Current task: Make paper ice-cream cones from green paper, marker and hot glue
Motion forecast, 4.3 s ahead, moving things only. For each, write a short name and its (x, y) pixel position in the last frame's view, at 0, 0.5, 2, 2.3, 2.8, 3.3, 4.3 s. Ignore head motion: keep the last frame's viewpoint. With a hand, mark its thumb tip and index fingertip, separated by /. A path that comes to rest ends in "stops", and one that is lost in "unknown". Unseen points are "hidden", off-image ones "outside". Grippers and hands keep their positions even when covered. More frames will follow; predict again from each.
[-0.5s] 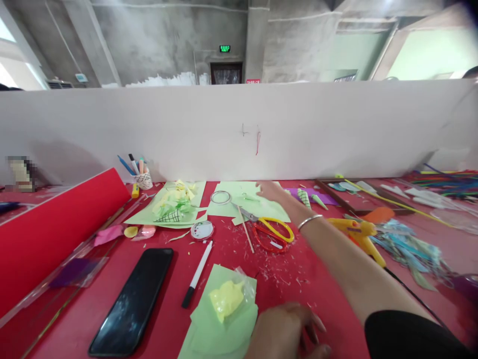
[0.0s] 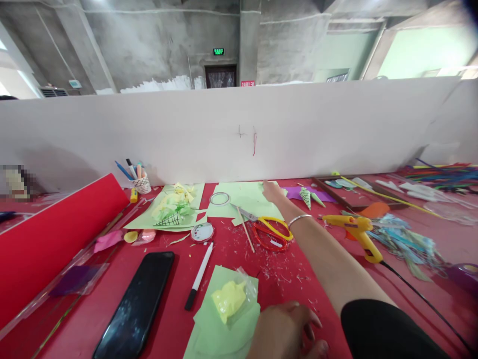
small clear plastic wrapper: hidden hidden (267, 262) (279, 266) (265, 293) (249, 273) (243, 281)
left hand: (323, 353)/(322, 332) (323, 346)/(321, 329) (284, 290)/(270, 268) (295, 313)/(280, 284) (259, 271)/(257, 280) (200, 271)/(193, 253) (219, 276)/(223, 282)
right hand: (262, 193)/(264, 189) (275, 198)/(276, 195) (272, 263)/(269, 269) (290, 298)/(291, 292) (290, 276)/(278, 277) (267, 293)/(256, 286) (244, 297)/(246, 283)

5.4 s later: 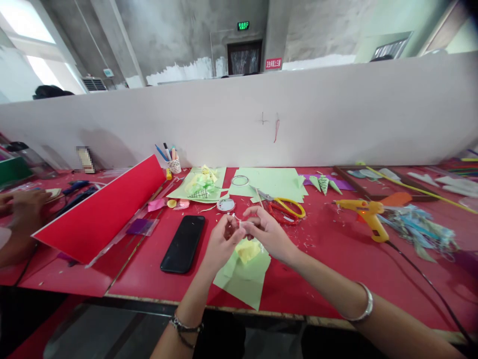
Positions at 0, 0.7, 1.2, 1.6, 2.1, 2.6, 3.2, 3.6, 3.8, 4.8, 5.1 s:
small clear plastic wrapper: (238, 223) (223, 218) (236, 219) (248, 226) (246, 228) (249, 239) (256, 237) (242, 232) (237, 234) hidden hidden
left hand: (243, 227)/(238, 230) (232, 222)/(228, 224) (237, 219)/(242, 242) (248, 226)/(250, 251) (253, 230)/(250, 255) (255, 243)/(248, 262) (257, 237)/(256, 259) (244, 234)/(241, 253) (238, 235)/(234, 253) (190, 177)/(186, 180) (216, 201)/(215, 194)
right hand: (241, 223)/(245, 218) (221, 219)/(232, 228) (239, 206)/(250, 227) (250, 210)/(260, 233) (273, 197)/(275, 217) (254, 237)/(258, 256) (277, 220)/(266, 240) (250, 229)/(249, 236) (246, 229)/(248, 237) (330, 265)/(330, 277) (329, 266)/(326, 276)

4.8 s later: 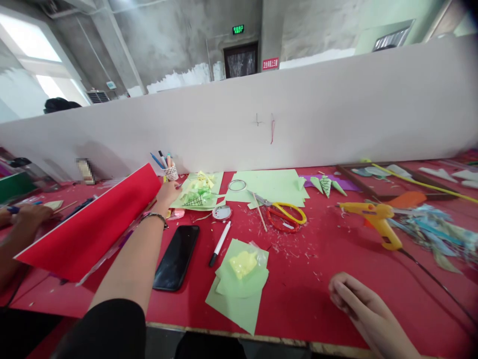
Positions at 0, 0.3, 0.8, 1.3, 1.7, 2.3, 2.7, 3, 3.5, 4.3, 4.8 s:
clear bag of yellow clay: (245, 262) (245, 262) (250, 252) (296, 313) (295, 348) (290, 348) outside outside outside outside outside
left hand: (184, 185)/(180, 188) (208, 210)/(208, 203) (251, 263)/(246, 235) (306, 334)/(287, 278) (317, 355)/(298, 322) (312, 353)/(300, 324) outside/(306, 339) (297, 347)/(295, 352) outside (293, 358)/outside (275, 347)/outside
right hand: (333, 282)/(335, 294) (332, 283)/(330, 293) (327, 288)/(325, 297) (314, 308)/(320, 329) (323, 338)/(312, 319) (310, 343)/(293, 336) (308, 339)/(305, 344) (303, 354)/(303, 353) outside outside outside

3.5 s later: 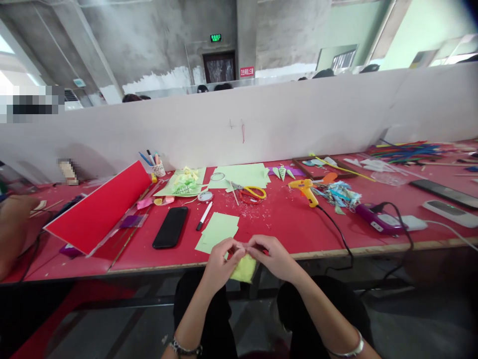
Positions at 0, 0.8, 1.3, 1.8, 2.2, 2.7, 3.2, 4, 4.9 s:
clear bag of yellow clay: (243, 265) (242, 268) (238, 263) (237, 259) (243, 264) (237, 263) (233, 261) (228, 264) (144, 230)
left hand: (243, 249)/(244, 256) (240, 247)/(235, 258) (232, 244)/(227, 256) (236, 245)/(233, 253) (236, 245)/(235, 256) (235, 241)/(232, 253) (231, 241)/(232, 250) (231, 254)/(233, 256) (137, 225)/(137, 226)
right hand: (247, 248)/(249, 256) (243, 249)/(245, 257) (248, 248)/(247, 257) (245, 244)/(251, 254) (245, 246)/(250, 255) (239, 246)/(243, 254) (240, 246)/(247, 255) (232, 247)/(240, 252) (253, 180)/(257, 179)

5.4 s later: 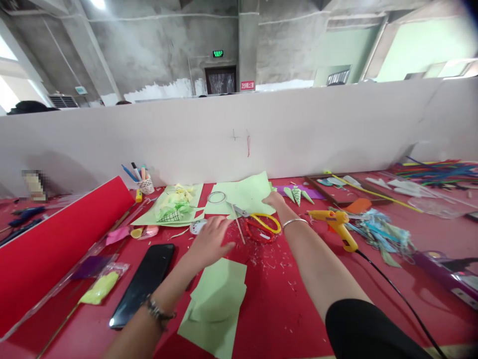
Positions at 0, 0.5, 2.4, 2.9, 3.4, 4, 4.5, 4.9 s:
large light green paper sheet: hidden hidden (315, 293) (281, 327) (270, 317) (272, 316) (309, 311) (315, 331)
yellow-handled scissors: (258, 219) (261, 219) hidden (245, 204) (235, 211) stops
thin wooden stick: (239, 226) (239, 226) (239, 226) (239, 226) (238, 241) (241, 234) (235, 353) (235, 353)
left hand: (235, 242)/(231, 222) (268, 223)/(264, 214) unknown

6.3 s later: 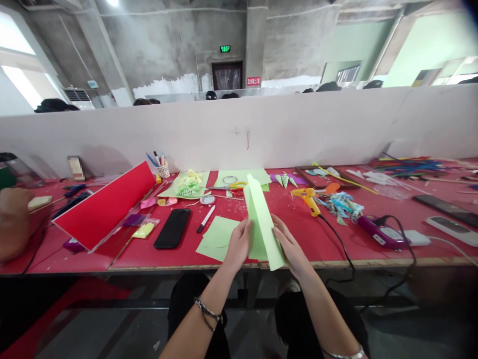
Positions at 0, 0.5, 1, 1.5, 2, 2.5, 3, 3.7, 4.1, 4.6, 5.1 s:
large light green paper sheet: (261, 221) (267, 231) (261, 234) (256, 239) (258, 238) (245, 230) (247, 227) (251, 229) (239, 236) (252, 224) (252, 227)
left hand: (254, 221)/(259, 228) (243, 228)/(248, 230) (234, 227)/(237, 228) (243, 222)/(237, 230) (239, 219)/(231, 231) (243, 213)/(226, 223) (240, 213)/(230, 217) (237, 216)/(223, 226) (238, 217)/(231, 224) (228, 212)/(230, 209) (234, 210)/(233, 211)
right hand: (273, 227)/(270, 216) (290, 226)/(270, 230) (266, 237)/(285, 210) (282, 224)/(275, 218) (274, 223)/(273, 217) (262, 195)/(259, 190) (263, 189)/(264, 200) (273, 179)/(283, 196) (243, 208)/(240, 211) (263, 198)/(259, 205) (249, 202)/(250, 208)

